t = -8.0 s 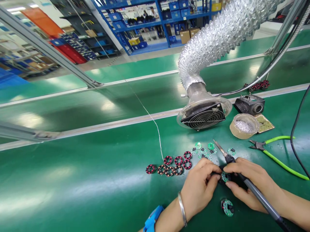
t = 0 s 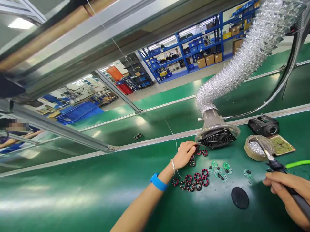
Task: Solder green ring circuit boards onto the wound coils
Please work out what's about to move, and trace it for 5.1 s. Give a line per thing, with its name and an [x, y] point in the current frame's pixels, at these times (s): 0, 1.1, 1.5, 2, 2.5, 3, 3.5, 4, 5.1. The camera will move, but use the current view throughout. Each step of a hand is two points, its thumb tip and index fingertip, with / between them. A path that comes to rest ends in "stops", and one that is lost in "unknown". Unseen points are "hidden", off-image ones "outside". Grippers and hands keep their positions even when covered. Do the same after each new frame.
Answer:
soldering iron: [283, 175] [268, 206] [265, 205] [258, 215] [268, 189] [269, 196] [254, 203] [257, 202] [276, 210]
bunch of red wound coils: [195, 155] [199, 168] stops
red wound coil: hidden [223, 195] [242, 198] [238, 196] [240, 196] [240, 196] [238, 198] [240, 199] [241, 197]
green ring circuit board: [248, 173] [248, 173] [248, 173] [248, 173] [247, 172] [243, 185] [238, 199] [239, 198] [240, 196]
left hand: [195, 147]/[200, 144] [226, 207]/[226, 190] [242, 202]/[247, 195] [227, 199]/[236, 207] [232, 197]/[239, 204] [233, 202]/[237, 197] [232, 198]/[234, 203] [232, 200]/[234, 204] [233, 200]/[236, 205]
right hand: [272, 184]/[265, 178] [255, 199]/[247, 197] [257, 198]/[247, 197] [248, 208]/[240, 209] [254, 177]/[249, 172] [250, 190]/[245, 184] [243, 200]/[234, 197] [247, 203]/[238, 199] [267, 212]/[251, 200]

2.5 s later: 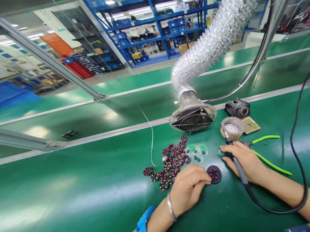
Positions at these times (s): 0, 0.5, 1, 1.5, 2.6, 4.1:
soldering iron: [237, 164] [238, 169] [225, 178] [228, 176] [242, 179] [247, 183]
green ring circuit board: [221, 152] [217, 164] [211, 178] [213, 176] stops
right hand: [227, 156]/[222, 152] [223, 168]/[218, 162] [216, 178]/[207, 176] [219, 179]/[211, 177] [235, 183]/[222, 175] [243, 188]/[234, 181]

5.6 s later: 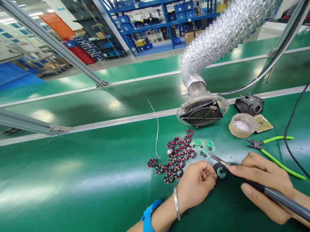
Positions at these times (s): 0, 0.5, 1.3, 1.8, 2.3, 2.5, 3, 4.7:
soldering iron: [259, 187] [265, 189] [266, 176] [271, 191] [265, 191] [264, 191] [269, 184] [237, 184]
left hand: [215, 177]/[215, 181] [215, 176]/[215, 180] [214, 183]/[215, 174] [213, 176]/[213, 179] stops
right hand: [246, 184]/[232, 172] [251, 187]/[241, 187] [254, 176]/[245, 166] [254, 191]/[241, 181] [252, 195]/[243, 189] [252, 193]/[241, 188] [256, 187]/[244, 175] [229, 179]/[217, 178]

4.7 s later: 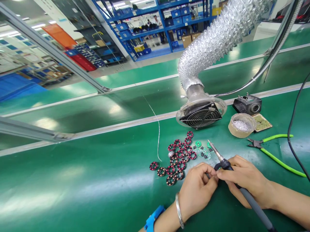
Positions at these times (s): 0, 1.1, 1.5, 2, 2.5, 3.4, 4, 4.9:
soldering iron: [237, 183] [262, 189] [266, 185] [237, 179] [243, 176] [243, 172] [243, 174] [250, 175]
red wound coil: [222, 173] [222, 173] [222, 173] [221, 174] [225, 173] [229, 198] stops
green ring circuit board: [220, 171] [222, 172] [222, 172] [221, 174] [225, 173] [229, 197] stops
left hand: [216, 177]/[215, 181] [215, 179]/[217, 182] [215, 179]/[216, 182] [216, 179]/[216, 179] [219, 177]/[222, 177] [229, 207]/[230, 204] [202, 170]/[201, 165] [217, 174]/[223, 175]
right hand: [229, 179]/[217, 178] [251, 188]/[239, 187] [256, 187]/[242, 181] [226, 177]/[217, 173] [230, 177]/[223, 170] [232, 169]/[224, 167] [232, 171]/[223, 168] [235, 171]/[228, 171]

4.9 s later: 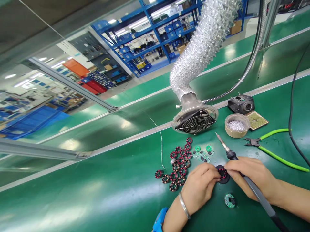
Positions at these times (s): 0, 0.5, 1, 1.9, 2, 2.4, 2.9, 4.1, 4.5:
soldering iron: [245, 175] [243, 183] [232, 176] [236, 182] [244, 172] [236, 170] [230, 173] [232, 175] [245, 177]
green ring circuit board: [205, 158] [205, 158] [204, 159] [217, 174] [221, 168] [222, 173] [219, 177] [218, 176] [220, 174]
left hand: [216, 176]/[222, 177] [218, 180]/[222, 177] [200, 164]/[204, 160] [212, 174]/[211, 177] [210, 177]/[213, 171] [224, 180]/[224, 172] [214, 176]/[216, 172] [211, 176]/[214, 180] [211, 176]/[214, 180]
right hand: [231, 172]/[224, 173] [232, 182]/[225, 182] [226, 176]/[216, 174] [223, 178]/[217, 180] [228, 172]/[223, 170] [230, 174]/[221, 171] [227, 177]/[215, 176] [225, 175]/[213, 177] [237, 179]/[221, 168]

